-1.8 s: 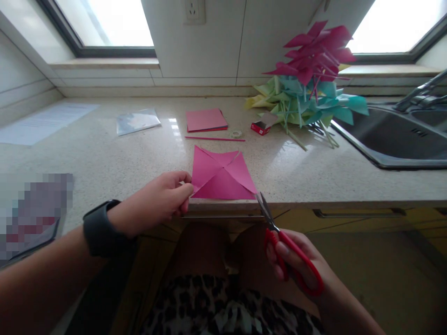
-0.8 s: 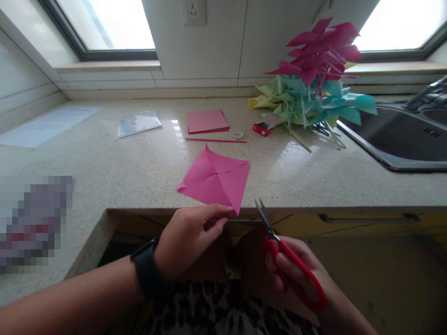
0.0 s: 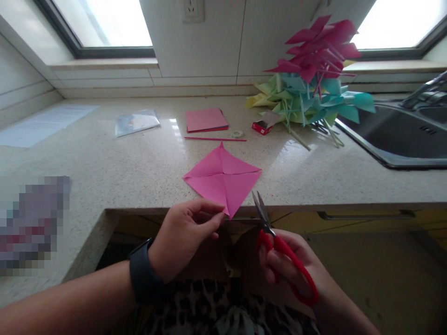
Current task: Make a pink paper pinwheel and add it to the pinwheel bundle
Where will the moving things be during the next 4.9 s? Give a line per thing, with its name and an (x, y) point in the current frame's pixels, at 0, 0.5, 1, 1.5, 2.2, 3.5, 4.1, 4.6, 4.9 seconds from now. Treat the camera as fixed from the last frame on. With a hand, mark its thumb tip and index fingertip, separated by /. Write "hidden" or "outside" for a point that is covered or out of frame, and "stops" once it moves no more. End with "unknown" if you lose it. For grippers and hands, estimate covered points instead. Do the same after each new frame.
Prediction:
pink paper square with diagonal cuts: (223, 177) (232, 180) (234, 180) (233, 181) (231, 183) (228, 189) stops
red-handled scissors: (273, 239) (264, 210) (264, 204) (263, 205) (262, 208) (267, 263) (263, 261) stops
left hand: (230, 216)/(227, 210) (230, 220)/(225, 218) (230, 215)/(220, 225) (233, 219)/(230, 225) (235, 223)/(228, 232) (230, 218)/(226, 230) stops
right hand: (263, 251)/(266, 264) (233, 224)/(241, 222) (234, 214)/(244, 220) (232, 216)/(243, 222) (231, 221)/(242, 225) (260, 277)/(273, 284) (254, 274)/(276, 289) (252, 272)/(274, 287) (252, 272)/(277, 290)

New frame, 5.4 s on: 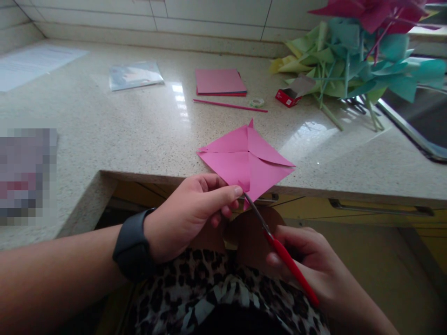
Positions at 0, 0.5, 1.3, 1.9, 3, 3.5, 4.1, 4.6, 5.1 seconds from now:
pink paper square with diagonal cuts: (248, 158) (244, 156) (242, 156) (240, 155) (246, 161) (248, 163) (248, 164) (252, 170) (255, 175)
red-handled scissors: (275, 244) (268, 242) (270, 246) (265, 241) (277, 252) (279, 252) (279, 252) (280, 255) (281, 258)
left hand: (247, 189)/(240, 204) (248, 184)/(239, 200) (247, 185)/(239, 198) (246, 181)/(238, 195) (243, 188)/(234, 204) (243, 189)/(232, 204) (244, 191)/(234, 205) (243, 195)/(233, 207) (241, 199)/(233, 208)
right hand: (260, 259)/(283, 271) (252, 251)/(273, 264) (253, 256)/(274, 267) (248, 247)/(272, 266) (265, 263)/(281, 282) (264, 264)/(283, 283) (262, 263)/(281, 283) (269, 273)/(290, 290) (270, 274)/(286, 289)

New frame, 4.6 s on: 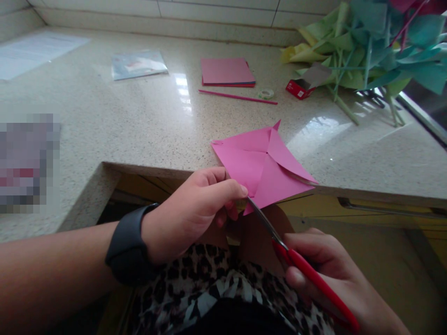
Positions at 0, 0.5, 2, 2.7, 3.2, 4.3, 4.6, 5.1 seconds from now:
pink paper square with diagonal cuts: (264, 164) (267, 169) (270, 166) (267, 168) (264, 169) (270, 176) (272, 179) (268, 169)
red-handled scissors: (291, 255) (291, 258) (300, 256) (295, 255) (295, 254) (295, 256) (295, 259) (292, 271)
left hand: (253, 191)/(242, 203) (251, 194)/(242, 204) (257, 188)/(248, 200) (251, 190)/(247, 200) (252, 187)/(246, 201) (250, 190)/(241, 201) (250, 195)/(245, 204) (249, 177)/(245, 195)
right hand: (281, 274)/(300, 292) (280, 275)/(295, 290) (296, 279)/(292, 280) (291, 279)/(302, 292) (294, 278)/(296, 286) (288, 273)/(306, 289) (288, 272)/(289, 276) (281, 287)/(290, 288)

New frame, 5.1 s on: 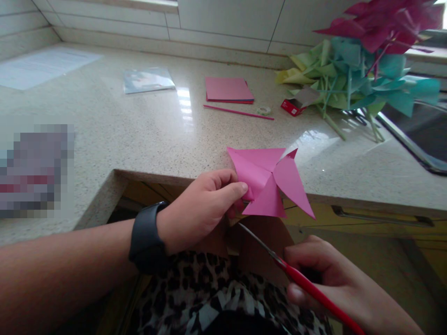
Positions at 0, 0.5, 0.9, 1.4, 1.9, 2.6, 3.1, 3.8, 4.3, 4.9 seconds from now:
pink paper square with diagonal cuts: (270, 179) (273, 172) (274, 167) (275, 165) (268, 161) (261, 152) (253, 153) (256, 160) (274, 165) (282, 168)
red-handled scissors: (293, 274) (321, 251) (316, 219) (310, 211) (306, 209) (301, 210) (301, 218) (298, 221) (309, 215) (300, 193)
left hand: (253, 186)/(250, 201) (254, 180)/(249, 181) (250, 171)/(248, 172) (252, 178)/(249, 173) (253, 192)/(258, 184) (231, 149)/(229, 156) (247, 197)/(244, 161) (248, 210)/(257, 191) (259, 201)/(255, 193) (263, 207)/(261, 201)
right hand: (284, 287)/(291, 291) (314, 274)/(312, 270) (298, 224)/(300, 245) (293, 214)/(295, 233) (290, 211)/(292, 229) (288, 213)/(285, 226) (289, 220)/(289, 236) (283, 226)/(286, 240) (286, 221)/(288, 238) (262, 205)/(269, 203)

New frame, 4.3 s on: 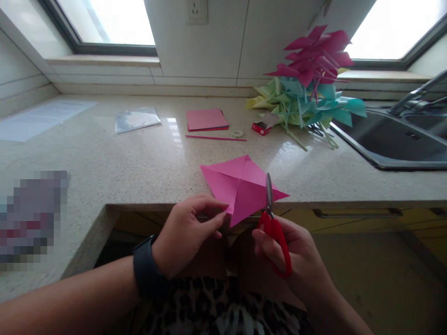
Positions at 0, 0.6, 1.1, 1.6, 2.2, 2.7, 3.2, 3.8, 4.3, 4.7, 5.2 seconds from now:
pink paper square with diagonal cuts: (241, 183) (246, 185) (245, 186) (239, 186) (238, 186) (238, 186) (237, 187) (236, 187) (234, 187) stops
red-handled scissors: (272, 222) (261, 204) (266, 201) (264, 200) (261, 200) (262, 201) (263, 201) (263, 202) (269, 255) (263, 257) (264, 257)
left hand: (232, 216)/(231, 209) (234, 220)/(235, 215) (226, 203)/(224, 219) (233, 214)/(230, 224) (235, 215)/(232, 224) (236, 216)/(235, 223) (238, 221)/(237, 225) (237, 220)/(235, 228) (232, 213)/(232, 222) (231, 214)/(228, 225) (230, 215)/(228, 225)
right hand: (253, 230)/(260, 246) (230, 219)/(241, 216) (234, 213)/(244, 215) (234, 211)/(243, 215) (233, 214)/(243, 220) (231, 220)/(242, 216) (231, 220)/(243, 217) (232, 218)/(242, 218) (259, 271)/(277, 281) (253, 271)/(276, 284) (253, 275)/(275, 284)

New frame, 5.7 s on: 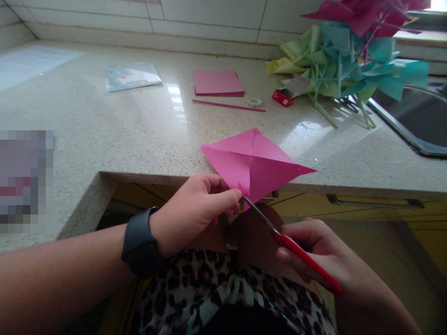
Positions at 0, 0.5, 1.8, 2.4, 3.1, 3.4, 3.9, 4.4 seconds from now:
pink paper square with diagonal cuts: (253, 162) (247, 155) (242, 151) (240, 156) (243, 159) (244, 157) (247, 149) (248, 145)
red-handled scissors: (284, 241) (272, 237) (264, 229) (271, 237) (274, 240) (278, 240) (324, 215) hidden
left hand: (248, 192)/(244, 202) (249, 179)/(247, 195) (248, 173)/(246, 190) (240, 180)/(236, 190) (240, 183)/(235, 194) (239, 173)/(237, 191) (251, 183)/(245, 177) (248, 184)/(246, 180)
right hand: (271, 258)/(295, 271) (257, 246)/(269, 257) (250, 232)/(275, 249) (255, 248)/(280, 263) (262, 253)/(281, 268) (265, 253)/(287, 267) (306, 218)/(315, 240) unknown

